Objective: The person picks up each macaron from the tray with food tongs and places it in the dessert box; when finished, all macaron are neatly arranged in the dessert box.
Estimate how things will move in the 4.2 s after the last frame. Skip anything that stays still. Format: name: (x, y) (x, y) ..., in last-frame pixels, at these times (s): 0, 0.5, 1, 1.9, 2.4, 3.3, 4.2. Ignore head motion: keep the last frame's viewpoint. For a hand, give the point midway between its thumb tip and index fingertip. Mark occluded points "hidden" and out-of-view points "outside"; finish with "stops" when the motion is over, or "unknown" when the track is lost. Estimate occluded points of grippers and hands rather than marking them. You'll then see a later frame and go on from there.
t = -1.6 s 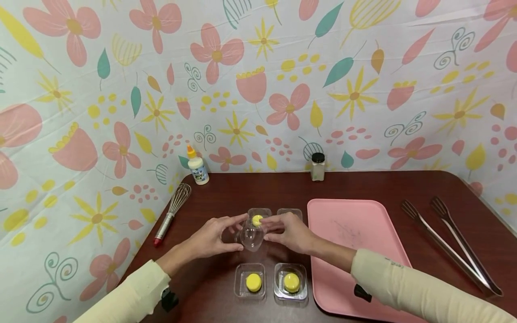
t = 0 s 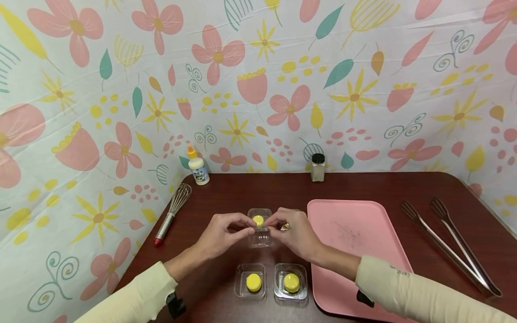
clear plastic dome lid: (260, 236) (262, 234) (261, 230) (256, 252) (253, 273) stops
left hand: (263, 229) (266, 231) (264, 229) (262, 255) (257, 274) (257, 283) (258, 275)
right hand: (276, 227) (277, 230) (272, 229) (268, 251) (265, 271) (264, 282) (270, 271)

